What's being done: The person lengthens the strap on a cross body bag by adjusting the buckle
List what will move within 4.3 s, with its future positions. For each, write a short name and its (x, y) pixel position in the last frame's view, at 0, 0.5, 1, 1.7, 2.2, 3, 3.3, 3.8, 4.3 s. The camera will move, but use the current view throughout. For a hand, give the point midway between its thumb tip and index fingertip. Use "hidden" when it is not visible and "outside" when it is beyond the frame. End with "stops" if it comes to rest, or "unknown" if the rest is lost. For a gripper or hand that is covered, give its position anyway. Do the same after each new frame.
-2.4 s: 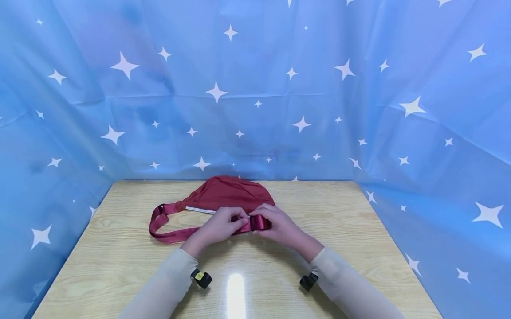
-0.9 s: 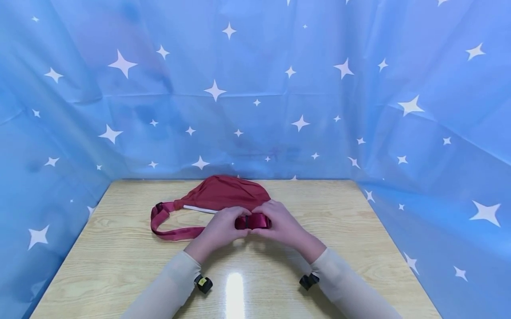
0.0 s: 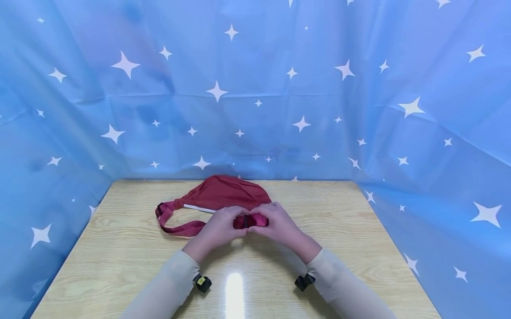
left hand: (256, 223) (255, 223) (251, 225) (250, 222) (250, 221) (248, 219) stops
right hand: (255, 223) (256, 219) (265, 223) (269, 220) (261, 220) (263, 219) (255, 218) (275, 217) (258, 218)

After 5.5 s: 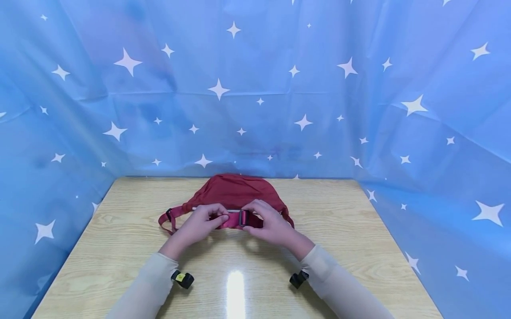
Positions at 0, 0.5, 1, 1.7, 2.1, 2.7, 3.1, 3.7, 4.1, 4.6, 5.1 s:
left hand: (234, 219) (240, 218) (231, 221) (233, 221) (232, 221) (243, 222) (244, 223) (242, 222) (241, 222) stops
right hand: (249, 220) (247, 221) (250, 218) (249, 218) (247, 220) (249, 222) (248, 222) (242, 218) (241, 220) (238, 217) (236, 214)

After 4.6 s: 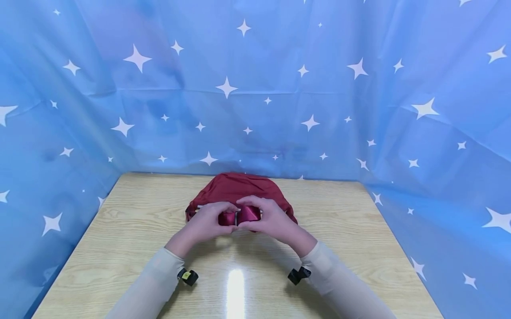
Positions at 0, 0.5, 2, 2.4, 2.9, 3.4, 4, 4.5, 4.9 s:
right hand: (243, 216) (241, 213) (286, 220) (273, 220) (263, 218) (273, 222) (253, 216) (268, 220) (250, 215)

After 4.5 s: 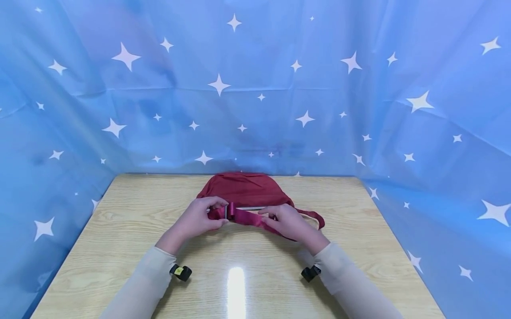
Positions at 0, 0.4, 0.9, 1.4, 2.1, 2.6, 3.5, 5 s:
right hand: (265, 218) (246, 214) (259, 213) (247, 217) stops

